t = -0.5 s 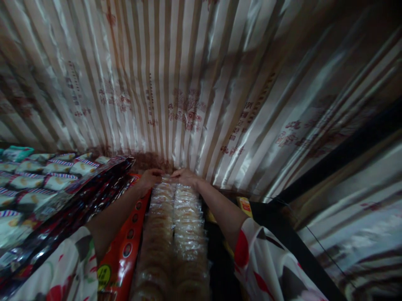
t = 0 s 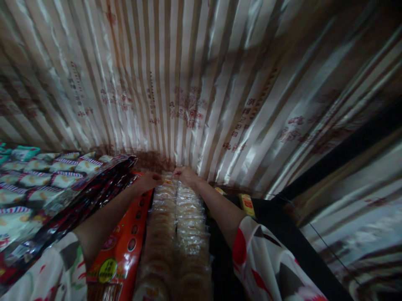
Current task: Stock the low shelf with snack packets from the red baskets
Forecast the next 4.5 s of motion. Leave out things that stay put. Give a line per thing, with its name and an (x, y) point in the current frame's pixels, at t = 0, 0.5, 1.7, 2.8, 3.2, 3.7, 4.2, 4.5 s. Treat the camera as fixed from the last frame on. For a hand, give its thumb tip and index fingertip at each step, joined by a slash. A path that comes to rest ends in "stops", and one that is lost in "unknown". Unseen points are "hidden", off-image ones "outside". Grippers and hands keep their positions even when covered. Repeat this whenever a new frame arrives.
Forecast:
row of clear-wrapped round rice crackers: (162, 232) (161, 234) (161, 237) (159, 243) stops
left hand: (164, 183)/(162, 184) (161, 180)/(162, 182) (155, 183)/(154, 184) (159, 201)/(158, 204) (154, 197)/(156, 199) (153, 209)/(152, 213) (147, 207)/(147, 210) (151, 217)/(149, 218)
right hand: (173, 177)/(172, 178) (170, 178)/(170, 177) (173, 185)/(173, 187) (170, 193)/(169, 193) (165, 201)/(169, 200) (167, 204)/(169, 201) (169, 205)/(168, 205) (170, 205)/(168, 205)

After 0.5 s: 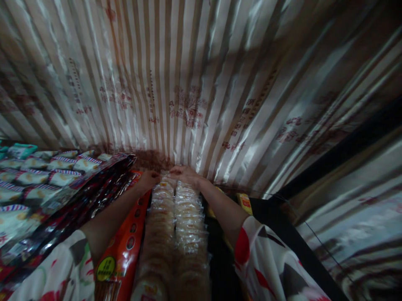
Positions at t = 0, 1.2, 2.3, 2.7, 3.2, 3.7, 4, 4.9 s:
row of clear-wrapped round rice crackers: (160, 232) (159, 237) (156, 246) (155, 245) (156, 248) stops
left hand: (161, 179)/(161, 181) (154, 182)/(154, 183) (158, 200)/(157, 202) (153, 196)/(155, 198) (152, 208)/(151, 211) (146, 205)/(146, 209) (150, 215)/(148, 216) (149, 225)/(150, 222)
right hand: (169, 177)/(169, 176) (172, 184)/(172, 186) (169, 192)/(169, 192) (164, 199)/(168, 199) (167, 203)/(168, 200) (168, 204)/(167, 204) (169, 203)/(167, 204) (165, 213)/(167, 213)

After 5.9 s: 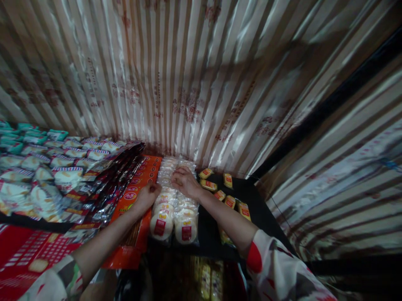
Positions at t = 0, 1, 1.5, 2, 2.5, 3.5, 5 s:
left hand: (160, 188)/(159, 190) (157, 197)/(154, 198) (157, 198)/(157, 193) (155, 199)/(152, 198) (154, 199)/(153, 197) (154, 200)/(154, 199) (158, 226)/(159, 217)
right hand: (171, 185)/(172, 184) (170, 191)/(172, 188) (172, 196)/(173, 197) (172, 194)/(173, 196) (172, 193)/(172, 196) (195, 241)/(191, 242) (170, 221)/(167, 209)

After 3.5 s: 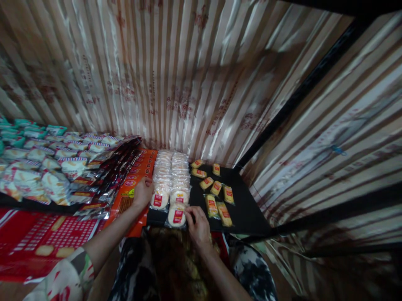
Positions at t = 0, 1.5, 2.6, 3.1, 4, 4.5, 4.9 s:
row of clear-wrapped round rice crackers: (180, 188) (181, 181) (184, 178) stops
left hand: (153, 184)/(153, 183) (157, 204)/(157, 197) (157, 205)/(159, 201) (170, 158)/(172, 159) (176, 151)/(179, 151) stops
right hand: (187, 213)/(185, 214) (167, 198)/(164, 190) (163, 186)/(162, 185) (196, 157)/(192, 157) (184, 151)/(183, 153) (187, 150)/(187, 151) (186, 155)/(185, 156)

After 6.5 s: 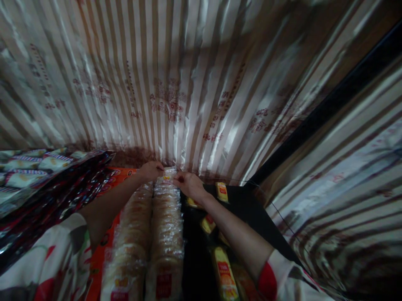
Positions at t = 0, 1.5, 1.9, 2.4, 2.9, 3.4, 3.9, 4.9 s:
row of clear-wrapped round rice crackers: (166, 226) (166, 229) (165, 231) (166, 230) (165, 232) (165, 233) (165, 234) (164, 237)
left hand: (163, 173)/(164, 173) (161, 176)/(162, 175) (160, 182)/(160, 177) (160, 182)/(160, 181) (161, 182)/(159, 183) (158, 184)/(158, 186) (159, 191)/(158, 194) (160, 196)/(156, 199)
right hand: (173, 180)/(175, 181) (174, 181)/(173, 183) (175, 179)/(176, 180) (175, 188)/(174, 189) (177, 184)/(176, 183) (176, 195)/(176, 196) (177, 190)/(177, 191) (177, 196)/(178, 199)

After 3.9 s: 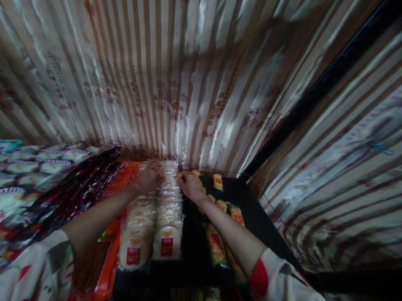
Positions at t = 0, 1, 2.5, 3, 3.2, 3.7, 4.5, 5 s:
left hand: (163, 178)/(162, 181) (164, 182)/(161, 185) (162, 187)/(163, 190) (166, 190)/(163, 191) (165, 196)/(163, 192) (165, 194)/(163, 193) (165, 203)/(162, 194) (165, 210)/(163, 195)
right hand: (179, 178)/(178, 179) (179, 183)/(180, 186) (180, 194)/(182, 194) (181, 195)/(181, 198) (181, 194)/(181, 196) (180, 205)/(180, 208) (183, 216)/(183, 220) (184, 214)/(186, 218)

